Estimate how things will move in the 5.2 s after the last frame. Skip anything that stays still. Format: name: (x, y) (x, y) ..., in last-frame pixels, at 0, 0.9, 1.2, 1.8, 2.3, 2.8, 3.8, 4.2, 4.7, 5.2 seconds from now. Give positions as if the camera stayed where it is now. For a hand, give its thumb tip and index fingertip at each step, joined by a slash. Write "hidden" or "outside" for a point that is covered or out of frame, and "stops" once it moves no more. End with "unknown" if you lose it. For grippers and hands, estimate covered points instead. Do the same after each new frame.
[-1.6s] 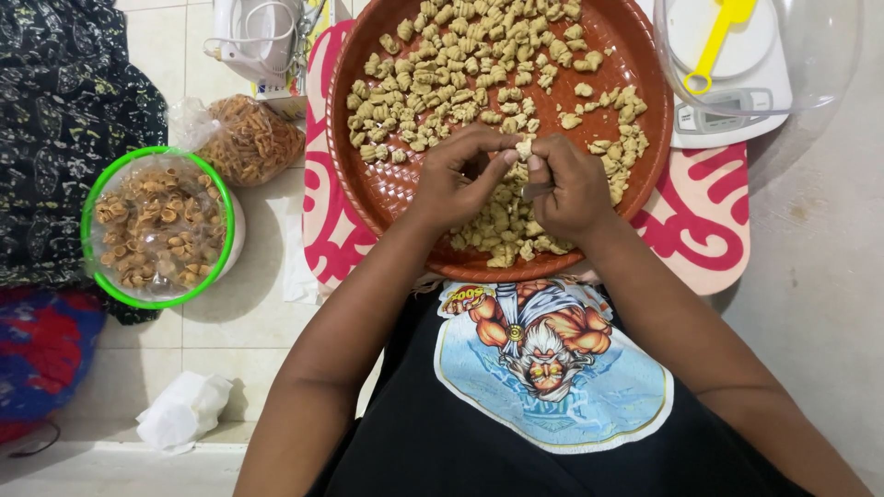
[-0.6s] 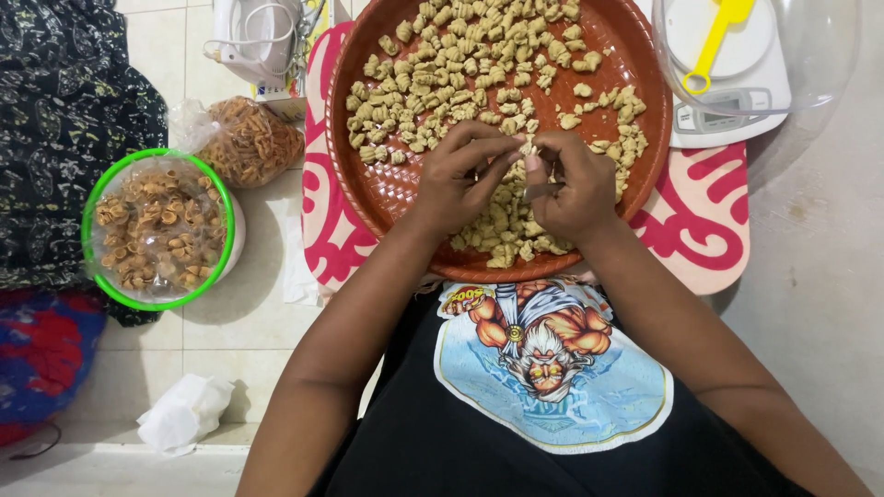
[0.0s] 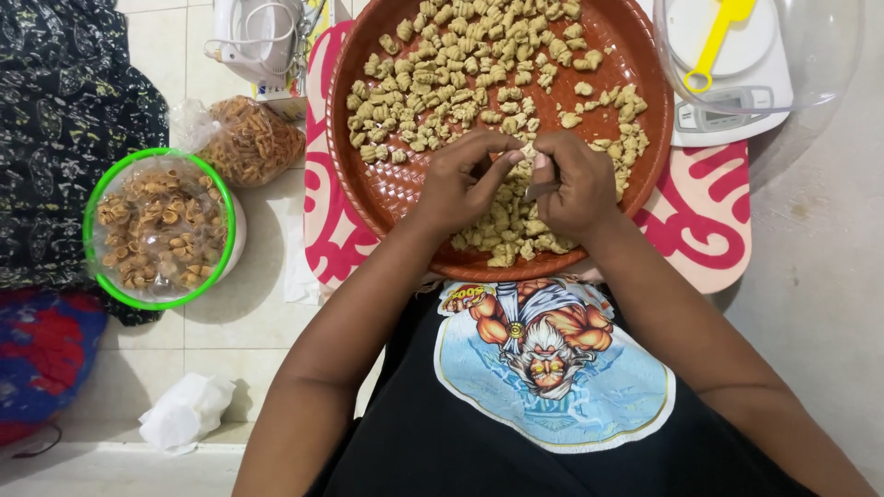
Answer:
metal fork: (543, 188) (550, 180) (551, 178) (558, 174) (648, 204) (606, 162) (620, 155) (603, 168) (621, 145) (610, 156)
small piece of pale dough: (528, 153) (521, 157) (525, 157) (527, 157) hidden hidden (527, 149) (510, 153) (527, 134) hidden
left hand: (514, 150)/(522, 143) (503, 149)/(515, 150) (509, 154)/(518, 152) (514, 151)/(522, 146) (493, 136)/(505, 135) (505, 147)/(499, 141) (516, 162)/(509, 161) (515, 161)/(507, 157) (512, 155)/(508, 151) (510, 166)/(510, 154)
right hand: (546, 149)/(530, 152) (536, 146)/(530, 152) (538, 145)/(528, 147) (541, 144)/(536, 154) (657, 161)/(613, 151) (598, 121)/(567, 127) (664, 122)/(604, 148) (596, 140)/(574, 159) (601, 124)/(591, 137) (557, 157)/(561, 160)

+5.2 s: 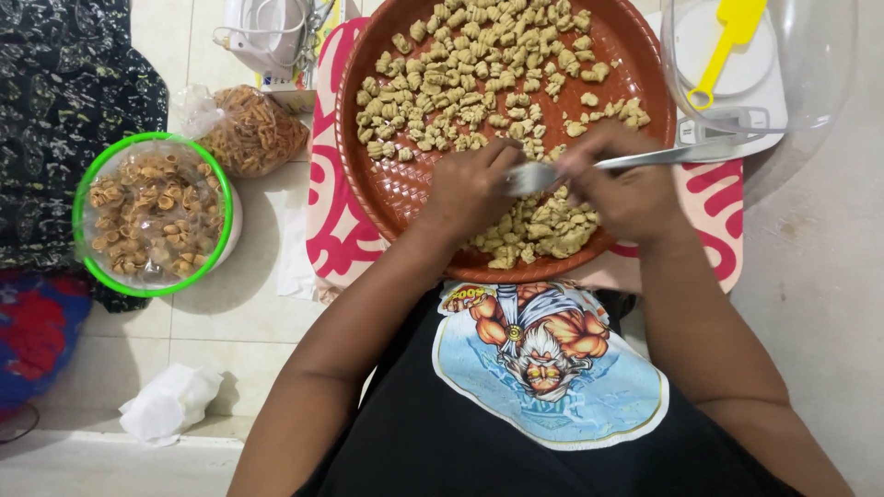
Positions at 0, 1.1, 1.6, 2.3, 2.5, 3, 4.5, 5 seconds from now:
metal fork: (615, 163) (656, 133) (552, 142) (532, 152) (526, 152) (507, 146) (493, 130) (540, 188)
small piece of pale dough: hidden (568, 110) (559, 66) (516, 106) (516, 106) (500, 114) (490, 113) (530, 111)
left hand: (514, 171)/(514, 158) (514, 140)/(510, 132) (478, 118)/(489, 100) (492, 122)/(493, 103) (488, 119)/(492, 102) (485, 119)/(490, 102) (468, 120)/(453, 100) (487, 118)/(511, 93)
right hand: (563, 162)/(567, 165) (648, 106)/(616, 120) (512, 254)/(527, 127) (543, 177)/(524, 125) (535, 177)/(527, 121) (531, 182)/(513, 132) (506, 178)/(499, 128) (543, 177)/(521, 163)

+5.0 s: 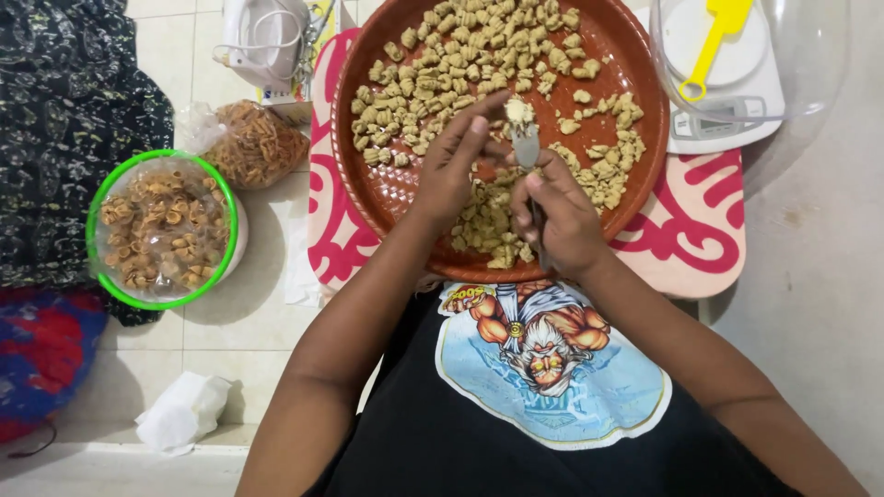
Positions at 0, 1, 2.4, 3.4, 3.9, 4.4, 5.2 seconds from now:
metal fork: (532, 186) hidden (504, 204) (489, 211) (493, 216) (495, 217) (508, 220)
small piece of pale dough: (518, 110) hidden hidden (472, 139) (477, 137) (482, 140) (518, 148)
left hand: (475, 119)/(499, 93) (518, 141)/(538, 205) (501, 156)/(512, 227) (486, 161)/(507, 187) (500, 184)/(527, 164) (495, 191)/(498, 152) (505, 189)/(529, 192)
right hand: (533, 175)/(511, 162) (534, 165)/(502, 209) (529, 176)/(515, 221) (534, 204)/(527, 199) (594, 120)/(594, 112) (569, 144)/(559, 152) (518, 172)/(532, 168)

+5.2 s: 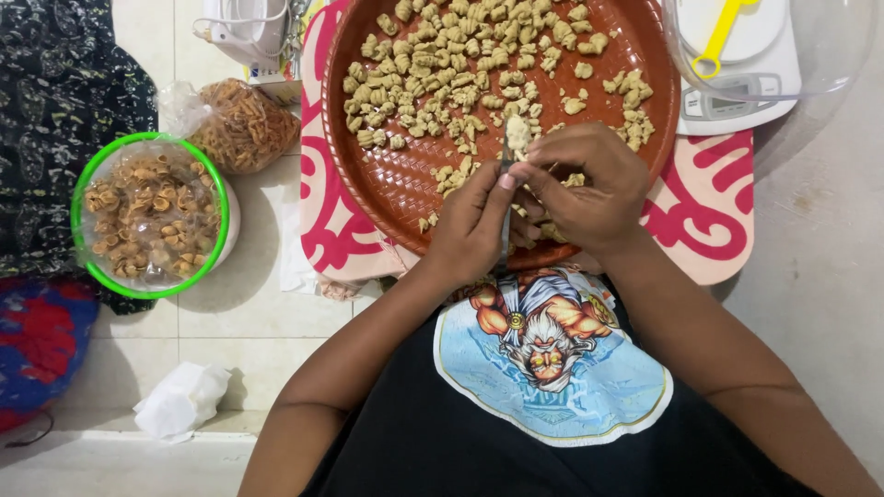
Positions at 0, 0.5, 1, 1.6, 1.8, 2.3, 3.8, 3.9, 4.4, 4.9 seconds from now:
metal fork: (507, 210) (508, 205) (507, 212) (502, 211) (503, 205) (501, 207) (505, 128) (500, 127) (495, 135) (486, 135)
small piece of pale dough: (518, 133) (520, 141) (515, 139) (506, 150) (509, 148) (506, 148) (537, 92) (525, 108) (516, 123) (505, 119)
left hand: (504, 177)/(529, 179) (504, 181)/(530, 193) (507, 163)/(520, 216) (486, 172)/(521, 233) (483, 164)/(523, 221) (485, 170)/(524, 229) (519, 83)/(501, 143) (509, 92)/(495, 152) (493, 123)/(499, 129) (480, 116)/(483, 127)
right hand: (517, 159)/(532, 155) (528, 165)/(549, 142) (527, 157)/(522, 166) (522, 162)/(513, 194) (545, 157)/(517, 195) (523, 171)/(505, 177) (532, 111)/(532, 28) (517, 130)/(510, 70) (509, 141)/(512, 118) (517, 135)/(512, 108)

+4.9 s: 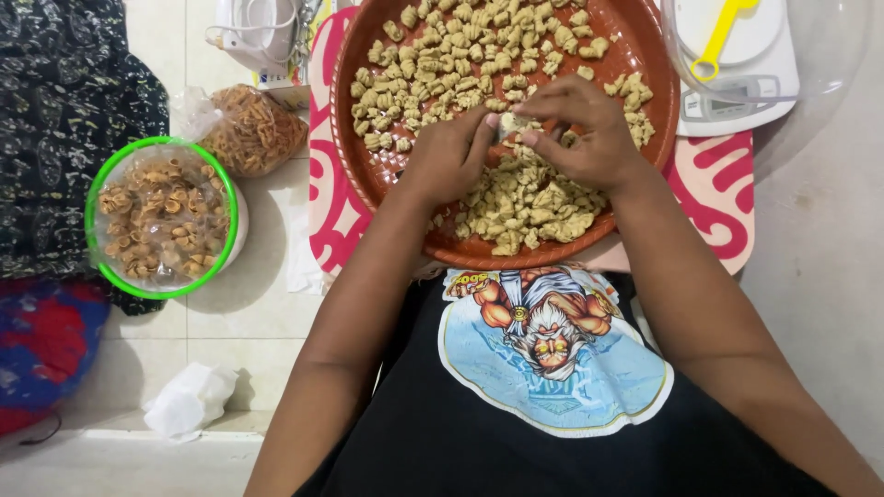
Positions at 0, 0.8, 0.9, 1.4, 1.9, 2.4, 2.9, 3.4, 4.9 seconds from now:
left hand: (489, 121)/(492, 132) (491, 130)/(489, 148) (491, 129)/(484, 149) (507, 147)/(494, 154) (501, 144)/(494, 149) (504, 141)/(495, 146) (504, 136)/(491, 148) (504, 136)/(494, 145) (495, 149)/(487, 153)
right hand: (526, 139)/(521, 114) (512, 152)/(512, 119) (517, 151)/(515, 128) (529, 145)/(524, 123) (525, 139)/(525, 119) (527, 133)/(525, 120) stops

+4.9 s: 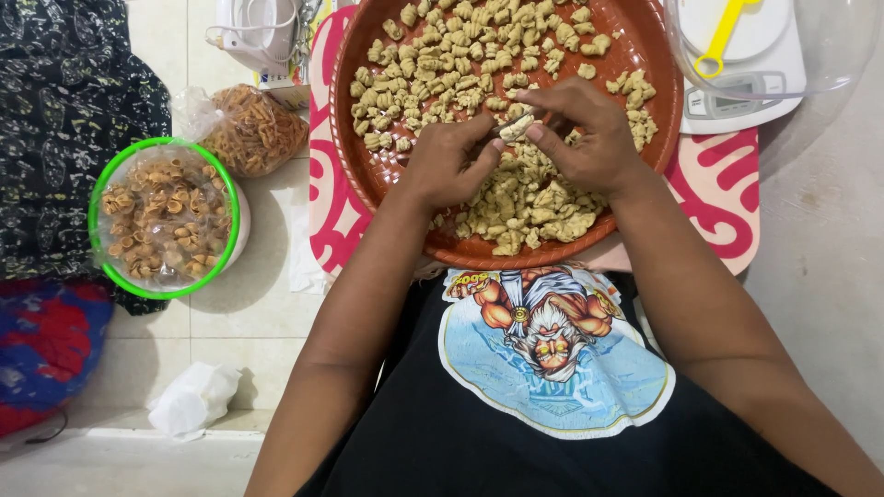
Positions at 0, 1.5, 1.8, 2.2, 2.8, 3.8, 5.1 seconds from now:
small piece of pale dough: (517, 128) (513, 127) (513, 123) (507, 111) (506, 104) (526, 106) (528, 91)
left hand: (494, 148)/(486, 152) (514, 138)/(494, 143) (510, 131)/(500, 132) (484, 120)/(481, 143) (483, 122)/(486, 133) (509, 126)/(505, 116) (503, 117)/(508, 106)
right hand: (528, 131)/(522, 99) (529, 132)/(520, 111) (533, 129)/(520, 104) (558, 116)/(552, 123) (542, 114)/(547, 116) (537, 113)/(543, 113) (529, 111)/(536, 93)

